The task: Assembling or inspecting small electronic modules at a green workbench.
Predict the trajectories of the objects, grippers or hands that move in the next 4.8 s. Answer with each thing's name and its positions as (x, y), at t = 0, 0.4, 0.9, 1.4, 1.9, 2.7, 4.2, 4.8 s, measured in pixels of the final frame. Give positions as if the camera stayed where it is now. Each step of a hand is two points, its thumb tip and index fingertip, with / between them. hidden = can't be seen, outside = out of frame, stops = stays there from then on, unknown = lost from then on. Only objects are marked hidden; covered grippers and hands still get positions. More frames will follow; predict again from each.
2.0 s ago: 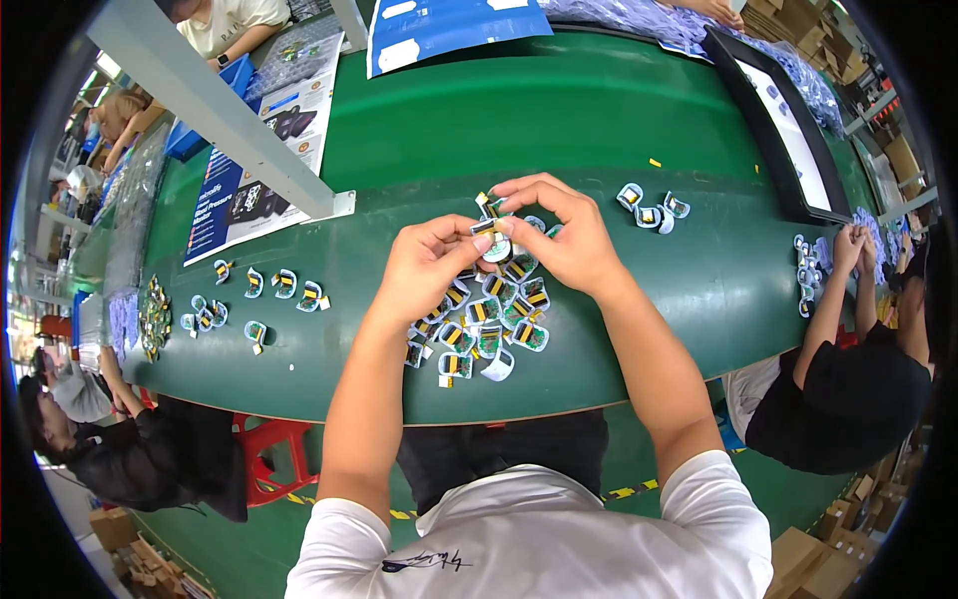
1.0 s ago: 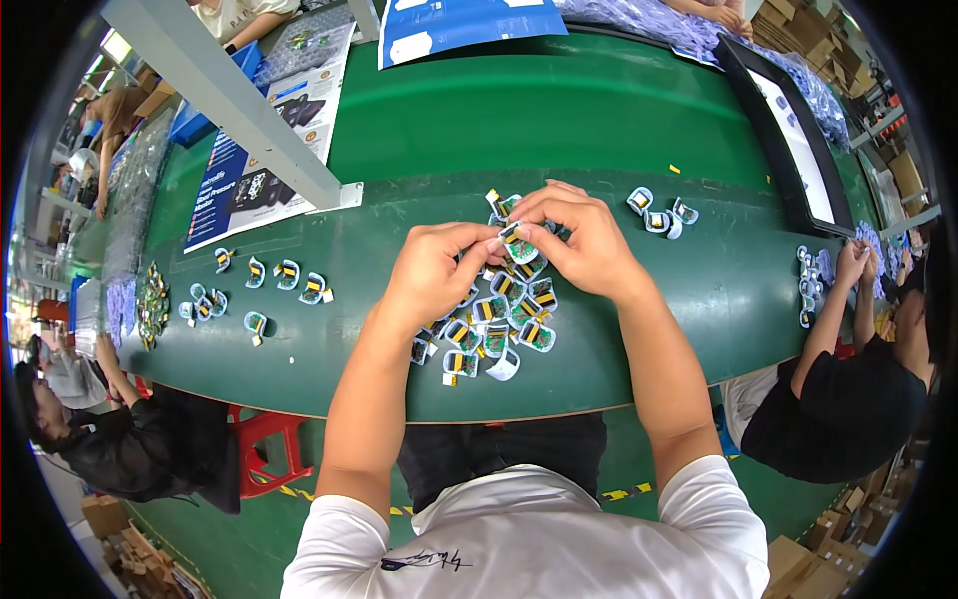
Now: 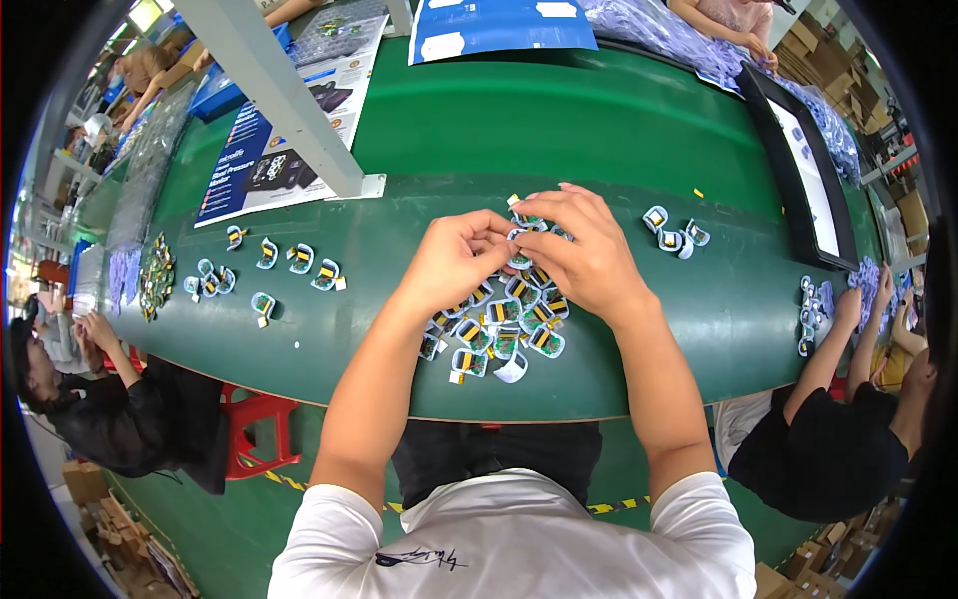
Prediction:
small white module with green circuit board: (519, 247) (520, 246) (511, 221) (497, 206) (499, 210) (518, 225) stops
small yellow tape backing strip: hidden hidden (575, 147) (603, 163) stops
left hand: (510, 246)/(517, 237) (515, 243)/(517, 236) (507, 221)/(508, 214) (488, 207)/(493, 200) (491, 211)/(495, 202) (501, 224)/(514, 210) (503, 220)/(509, 201) (501, 223)/(509, 200)
right hand: (529, 253)/(527, 241) (529, 255)/(529, 243) (594, 148)/(593, 134) (540, 224)/(528, 200) (529, 235)/(524, 224) (530, 234)/(532, 225) (533, 231)/(529, 214) (520, 238)/(523, 217)

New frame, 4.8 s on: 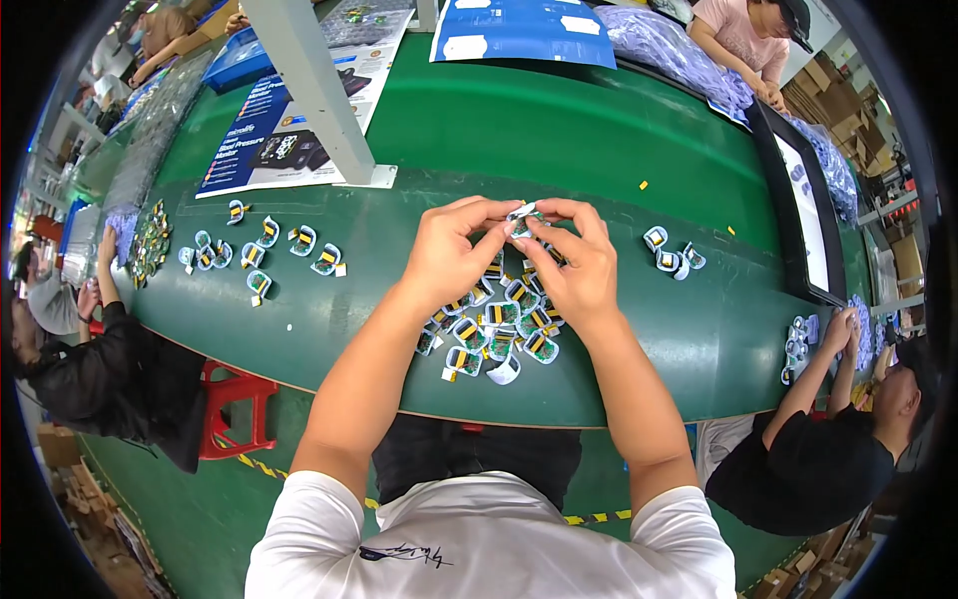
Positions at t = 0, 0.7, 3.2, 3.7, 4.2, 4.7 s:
small white module with green circuit board: (522, 223) (500, 205) (634, 243) stops
small white module with green circuit board: hidden hidden (523, 239) (496, 237) (522, 235) (525, 227)
left hand: (507, 227)/(518, 206) (489, 210)/(495, 187) (516, 228)/(533, 220) (506, 233)/(519, 217) (508, 228)/(524, 210) (514, 233)/(526, 213)
right hand: (525, 243)/(530, 224) (531, 230)/(525, 195) (540, 237)/(539, 221) (514, 273)/(509, 246) (526, 258)/(534, 210) (534, 248)/(538, 211)

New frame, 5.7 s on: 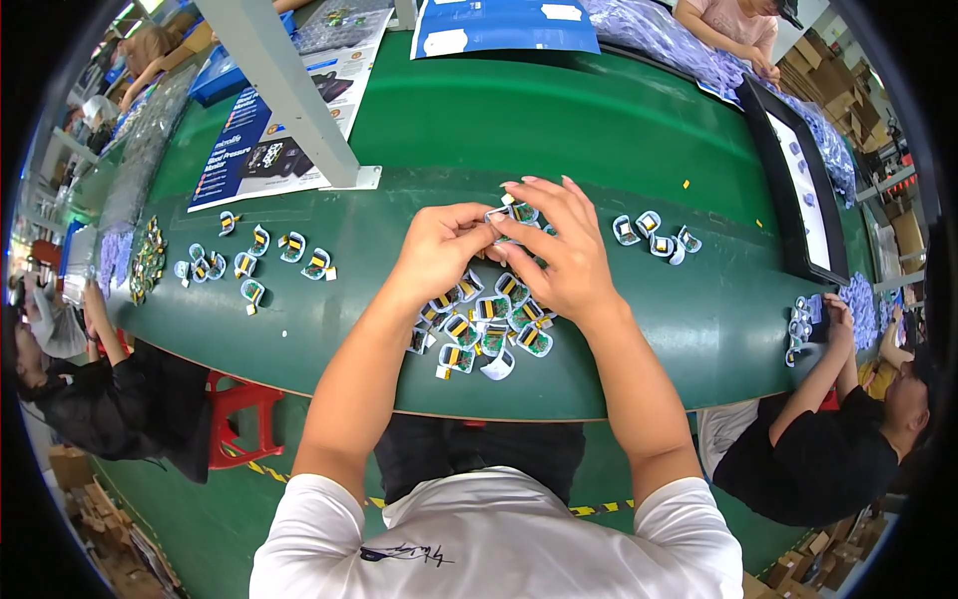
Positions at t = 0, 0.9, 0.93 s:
small white module with green circuit board: (498, 228) (526, 245) (528, 246)
left hand: (497, 224)/(510, 223) (504, 239)/(515, 235) (505, 241)/(516, 237)
right hand: (510, 245)/(502, 220) (536, 233)/(533, 224) (537, 234)/(533, 224)

